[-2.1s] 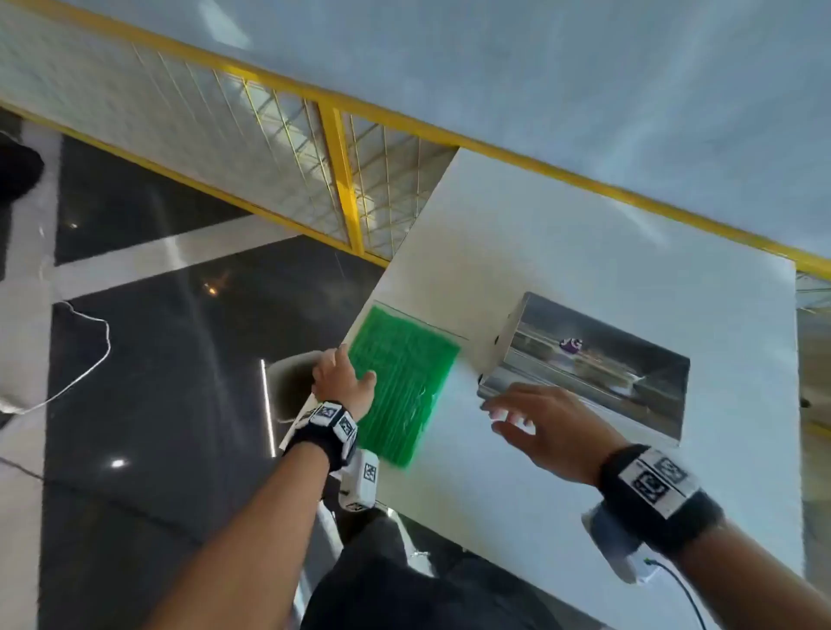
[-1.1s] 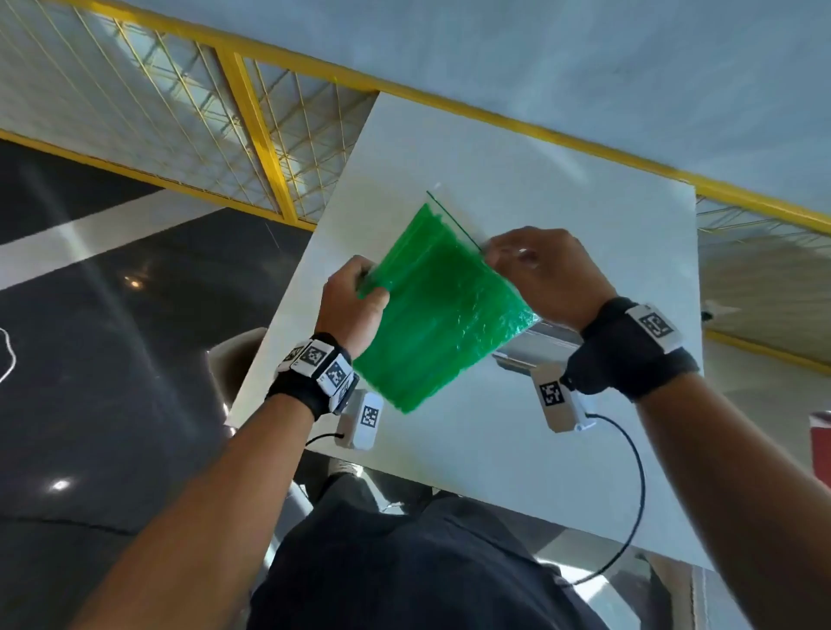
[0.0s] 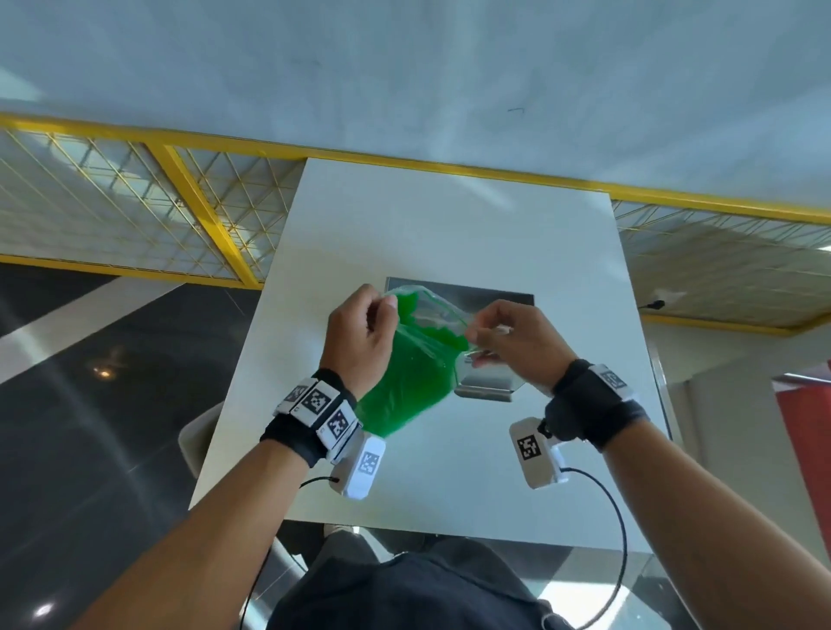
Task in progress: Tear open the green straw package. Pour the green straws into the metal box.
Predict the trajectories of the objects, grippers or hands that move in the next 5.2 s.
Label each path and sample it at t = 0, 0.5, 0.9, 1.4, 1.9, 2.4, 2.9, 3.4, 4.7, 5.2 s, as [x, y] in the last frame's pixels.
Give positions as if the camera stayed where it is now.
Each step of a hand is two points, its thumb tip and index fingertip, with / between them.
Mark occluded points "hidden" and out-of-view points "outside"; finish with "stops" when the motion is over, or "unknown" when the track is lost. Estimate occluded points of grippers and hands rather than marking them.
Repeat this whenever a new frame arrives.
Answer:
clear plastic zip bag: [415, 357] [418, 351] [427, 332] [425, 302] [404, 305] [403, 302] [403, 309] [413, 309] [427, 313] [430, 308]
bunch of green straws: [413, 365] [413, 358] [425, 335] [426, 309] [408, 303] [413, 295] [419, 288] [442, 281] [452, 313] [463, 315]
left hand: [390, 299]/[385, 322] [380, 284]/[369, 307] [409, 277]/[399, 237] [448, 312]/[400, 258] [415, 267]/[388, 242] [391, 270]/[376, 213] [392, 243]/[391, 256] [413, 272]/[417, 255] [452, 287]/[448, 268] [431, 243]/[428, 280]
right hand: [467, 335]/[475, 335] [477, 280]/[481, 276] [484, 298]/[464, 276] [469, 256]/[465, 226] [425, 262]/[431, 229] [417, 280]/[412, 256] [427, 284]/[421, 254] [445, 285]/[439, 268] [449, 322]/[422, 308] [443, 317]/[414, 311]

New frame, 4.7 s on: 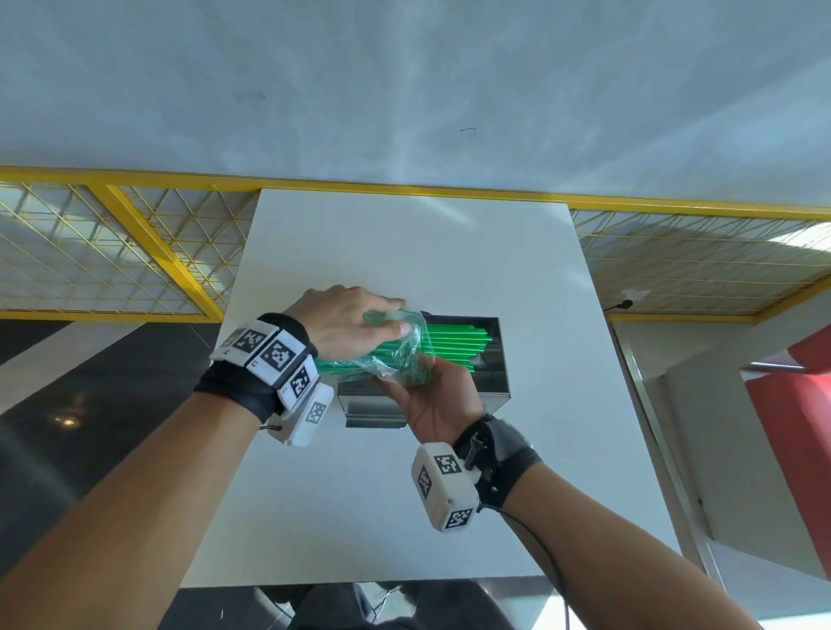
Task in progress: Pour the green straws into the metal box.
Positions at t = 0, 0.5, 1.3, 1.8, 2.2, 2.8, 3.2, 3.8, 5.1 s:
clear plastic zip bag: [387, 351] [391, 345] [393, 343] [376, 342] [375, 344] [356, 345] [344, 340] [330, 344] [294, 324]
bunch of green straws: [413, 348] [424, 349] [425, 348] [415, 347] [405, 345] [396, 354] [393, 351] stops
left hand: [408, 325]/[404, 302] [383, 280]/[384, 317] [382, 311]/[370, 320] [370, 339]/[377, 306] [343, 327]/[358, 302] [321, 326]/[334, 310] [309, 322]/[322, 311] [294, 322]/[305, 309] [256, 299]/[258, 307]
right hand: [410, 359]/[382, 345] [404, 353]/[374, 349] [398, 338]/[359, 344] [394, 337]/[363, 350] [405, 336]/[379, 386] [413, 354]/[420, 344] [422, 353]/[413, 339] [368, 369]/[360, 334] [355, 364]/[349, 351]

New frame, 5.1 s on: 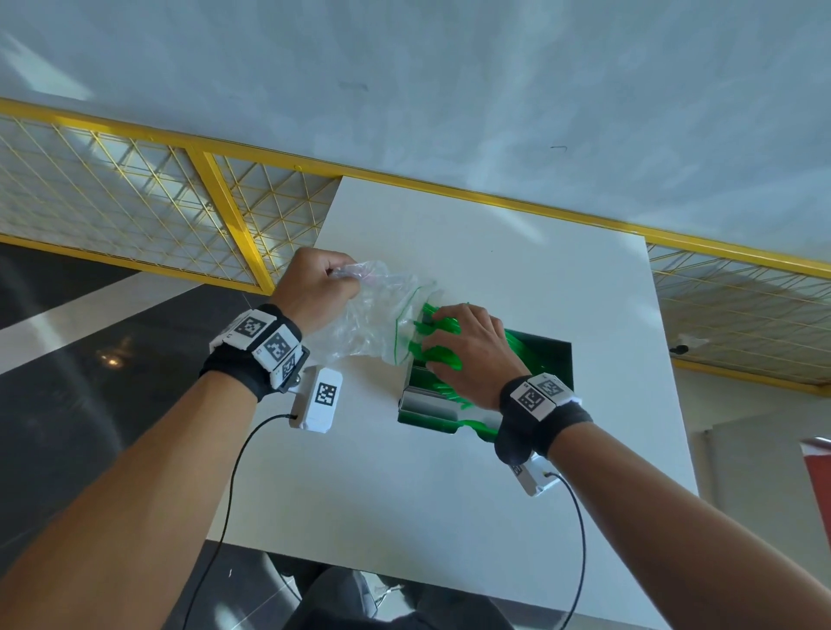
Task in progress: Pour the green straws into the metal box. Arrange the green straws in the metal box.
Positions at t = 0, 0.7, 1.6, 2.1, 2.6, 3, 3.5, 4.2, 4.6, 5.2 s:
clear plastic zip bag: [373, 313] [318, 337] [324, 351] stops
bunch of green straws: [467, 353] [458, 357] [472, 360] [479, 366] [474, 362] [480, 363] [475, 364] [480, 362] [481, 362] [477, 357]
left hand: [354, 285]/[351, 292] [297, 315]/[297, 325] [415, 307]/[404, 292] [437, 316]/[427, 294] [420, 299]/[423, 292] [429, 303]/[424, 293] [434, 297]/[424, 287] [442, 301]/[431, 289] [440, 300]/[434, 289] [429, 301]/[433, 290]
right hand: [430, 364]/[425, 350] [423, 370]/[416, 358] [490, 383]/[485, 333] [488, 386]/[477, 335] [476, 370]/[465, 330] [478, 372]/[478, 322] [460, 366]/[459, 321] [485, 364]/[492, 362] [482, 358]/[480, 355] [465, 357]/[459, 338]

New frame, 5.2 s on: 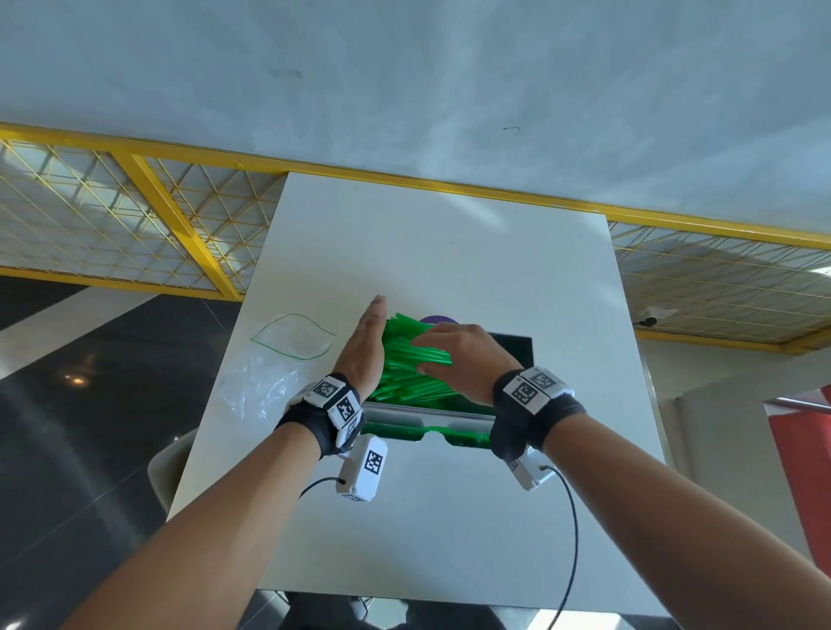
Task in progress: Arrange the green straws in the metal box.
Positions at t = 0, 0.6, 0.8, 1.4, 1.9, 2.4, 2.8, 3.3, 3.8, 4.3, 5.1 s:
left hand: [377, 309]/[383, 295] [380, 307]/[374, 295] [378, 306]/[378, 299] [360, 299]/[380, 306] [360, 299]/[386, 309] [367, 307]/[386, 312] [365, 297]/[392, 313] [357, 309]/[391, 311] [380, 315]/[383, 303] [390, 318]/[380, 316] [376, 314]/[373, 311]
right hand: [419, 365]/[413, 345] [441, 402]/[424, 333] [428, 397]/[412, 346] [420, 388]/[417, 326] [431, 394]/[415, 380] [409, 386]/[402, 372] [403, 371]/[428, 368] [406, 369]/[433, 366] [420, 375]/[415, 373] [438, 391]/[416, 343] [412, 370]/[388, 332]

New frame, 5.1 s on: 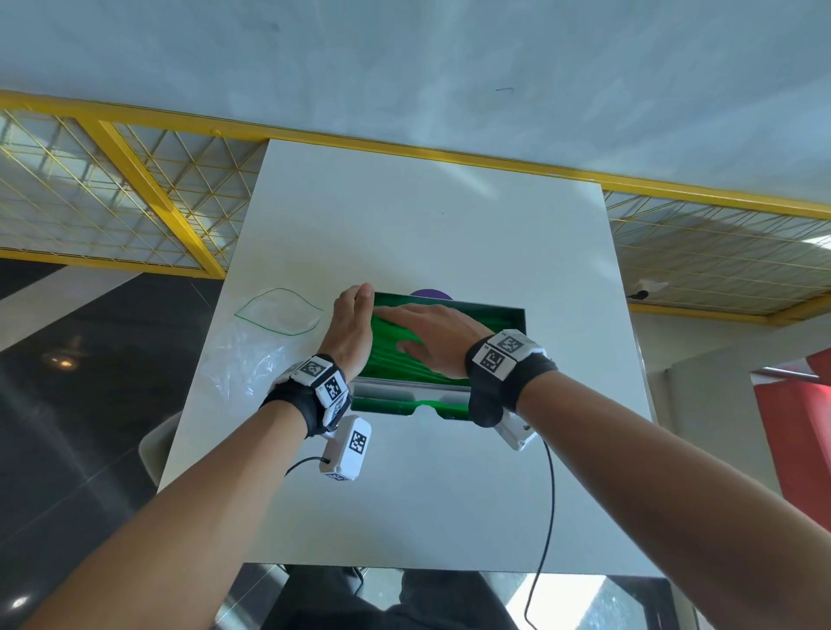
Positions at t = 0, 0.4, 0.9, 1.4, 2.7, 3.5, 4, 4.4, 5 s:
right hand: [402, 344]/[376, 305] [439, 342]/[400, 317] [461, 364]/[442, 329] [452, 361]/[441, 322] [428, 358]/[418, 351] [423, 351]/[415, 338] [421, 361]/[408, 319] [463, 357]/[445, 334] [462, 349]/[445, 360]

